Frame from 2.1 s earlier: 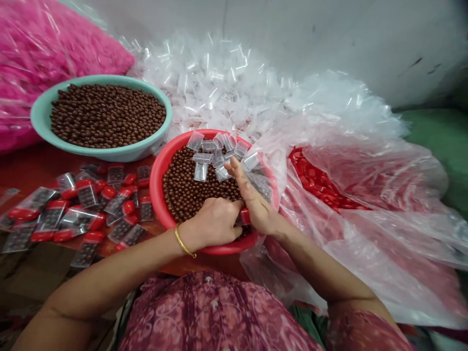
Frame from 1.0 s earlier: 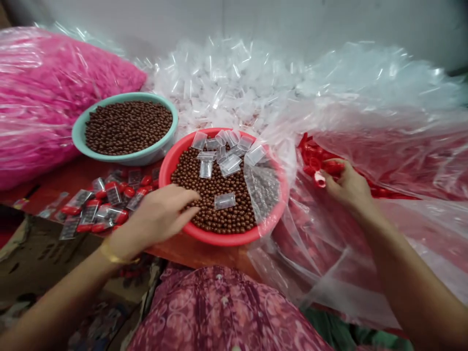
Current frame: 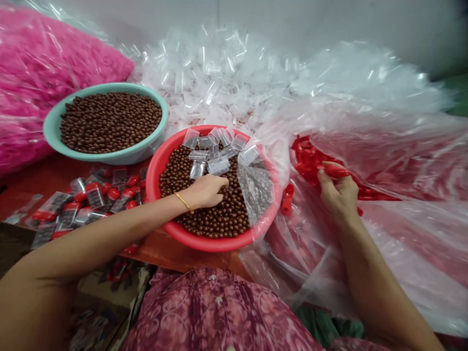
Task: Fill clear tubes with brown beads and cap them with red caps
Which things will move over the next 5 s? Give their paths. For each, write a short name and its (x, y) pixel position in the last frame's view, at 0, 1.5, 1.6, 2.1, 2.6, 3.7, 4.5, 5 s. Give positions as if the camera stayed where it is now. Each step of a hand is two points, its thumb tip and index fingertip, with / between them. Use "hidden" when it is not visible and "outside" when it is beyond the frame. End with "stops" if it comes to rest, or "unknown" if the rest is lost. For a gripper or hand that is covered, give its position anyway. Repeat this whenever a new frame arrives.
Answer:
clear plastic tube: (222, 189) (230, 188) (229, 181) (234, 183) (237, 191) (230, 188) (234, 201) (230, 207)
red cap: (336, 171) (276, 189) (275, 190) (263, 181) (258, 185) (240, 179) (244, 201) (242, 206)
left hand: (221, 195)/(225, 194) (229, 197)/(234, 191) (232, 194)/(235, 183) (245, 197)/(244, 185) (243, 210)/(241, 202) (242, 200)/(236, 193) (239, 214)/(232, 211) (228, 215)/(221, 213)
right hand: (319, 171)/(319, 165) (280, 193)/(268, 188) (276, 195)/(266, 187) (267, 186)/(258, 183) (243, 197)/(243, 188) (245, 187)/(232, 172) (251, 157)/(229, 156) (267, 165)/(240, 149)

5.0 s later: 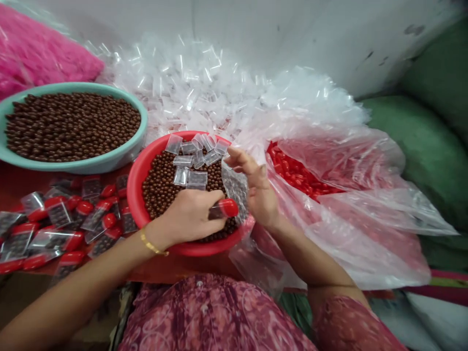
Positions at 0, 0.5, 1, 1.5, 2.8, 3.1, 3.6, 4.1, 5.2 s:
clear plastic tube: (217, 210) (54, 285) hidden hidden hidden hidden hidden hidden hidden
red cap: (229, 208) (54, 266) hidden hidden hidden hidden hidden hidden hidden
clear plastic tube: (197, 178) (197, 178) (202, 180) (199, 183) (206, 189) (210, 191) (210, 195) (206, 188) (212, 210)
red cap: (266, 198) (267, 201) (269, 206) (268, 205) (291, 194) (261, 185) (226, 183) (220, 175) (221, 207)
clear plastic tube: (196, 187) (196, 187) (199, 193) (187, 193) stops
left hand: (216, 217)/(209, 216) (46, 270)/(54, 256) (194, 195)/(193, 189) (188, 198)/(196, 189) (215, 201)/(214, 192) (222, 197)/(216, 193) (219, 207)/(217, 201) (214, 196)/(213, 192) (214, 218)/(212, 212)
right hand: (250, 167)/(225, 154) (272, 203)/(261, 201) (272, 203)/(270, 202) (273, 201)/(270, 201) (284, 198)/(279, 194) (252, 192)/(249, 191) (215, 196)/(218, 195) (220, 175)/(211, 176) (218, 162)/(193, 155)

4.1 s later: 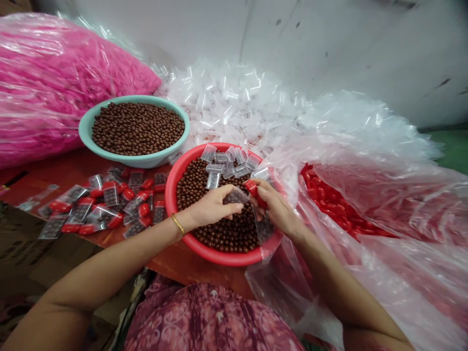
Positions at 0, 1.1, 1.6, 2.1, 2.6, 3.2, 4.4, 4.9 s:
clear plastic tube: (236, 197) (237, 220) (172, 221) hidden hidden hidden hidden hidden
red cap: (252, 187) (248, 219) (183, 214) (91, 248) hidden hidden hidden hidden
clear plastic tube: (215, 198) (215, 198) (215, 198) (215, 198) (224, 191) hidden (236, 196) (230, 185)
red cap: hidden hidden hidden hidden (332, 207) (323, 209) (261, 189) (243, 180)
left hand: (243, 207)/(243, 203) (238, 228)/(237, 222) (188, 210)/(187, 207) (82, 234)/(79, 234) (230, 197)/(215, 195) (228, 202)/(228, 204) (236, 205)/(237, 204) (233, 194)/(233, 193)
right hand: (254, 188)/(242, 187) (255, 175)/(229, 164) (294, 184)/(283, 185) (311, 200)/(314, 199) (320, 210)/(326, 205) (315, 212)/(320, 208) (241, 201)/(241, 192) (244, 186)/(236, 183)

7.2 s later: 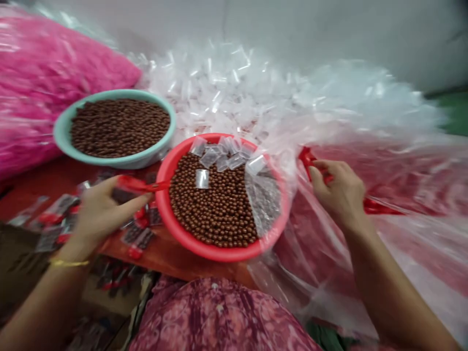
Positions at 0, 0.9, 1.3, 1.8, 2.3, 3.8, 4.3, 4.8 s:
clear plastic tube: (126, 195) (191, 210) (220, 216) (208, 213) (224, 220) hidden hidden hidden
red cap: (133, 184) (232, 229) (224, 210) (213, 206) (224, 215) hidden hidden hidden
clear plastic tube: (203, 178) (203, 178) (203, 178) (203, 178) (203, 178) (203, 178) (200, 180) (195, 185)
red cap: hidden hidden hidden hidden hidden hidden (341, 198) (344, 211)
left hand: (154, 194)/(148, 193) (228, 233)/(224, 231) (233, 217)/(225, 221) (228, 211)/(217, 218) (228, 223)/(226, 219) unknown
right hand: (304, 170)/(300, 168) (219, 185)/(198, 180) (245, 151)/(195, 172) (234, 163)/(199, 186) (205, 192)/(189, 183) (308, 182)/(307, 176) (331, 196)/(328, 190) (335, 209)/(334, 204)

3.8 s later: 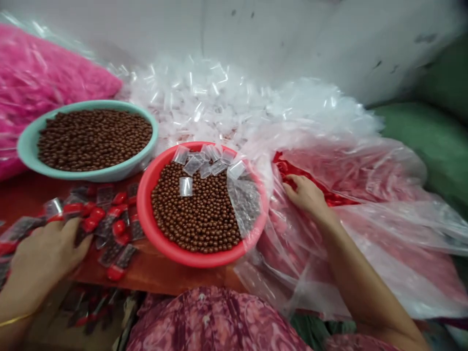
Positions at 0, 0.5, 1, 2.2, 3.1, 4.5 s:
clear plastic tube: (186, 186) (186, 187) (180, 193) (210, 193) (197, 178) (210, 193)
red cap: hidden (311, 195) (315, 207) (255, 180) (223, 194) (228, 180)
right hand: (284, 183)/(283, 177) (303, 194)/(301, 189) (308, 206)/(307, 201) (251, 190)/(248, 190) (217, 200)/(220, 201) (220, 169)/(221, 176)

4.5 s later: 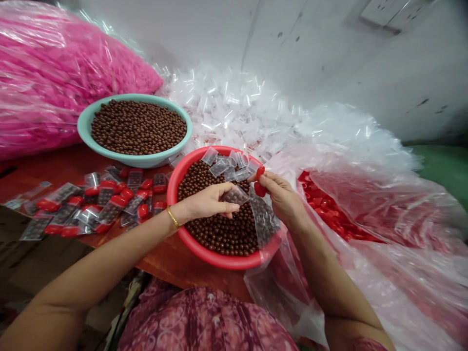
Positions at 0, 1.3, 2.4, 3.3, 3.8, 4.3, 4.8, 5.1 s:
clear plastic tube: (235, 196) (229, 187) (228, 193) (233, 204) (235, 231) (120, 205) hidden hidden
red cap: (260, 187) (263, 174) (245, 181) (242, 203) (247, 232) (130, 205) hidden hidden
red cap: hidden hidden hidden hidden hidden hidden (337, 212) (350, 217)
left hand: (243, 209)/(242, 200) (244, 204)/(238, 192) (232, 209)/(235, 199) (237, 224)/(229, 224) (250, 242)/(245, 241) (128, 201)/(132, 200) (223, 171)/(217, 167) (225, 177)/(220, 172)
right hand: (256, 175)/(253, 182) (258, 186)/(247, 180) (249, 186)/(232, 177) (253, 178)/(230, 181) (250, 198)/(225, 178) (312, 206)/(310, 206) (323, 212)/(331, 211) (334, 216)/(334, 219)

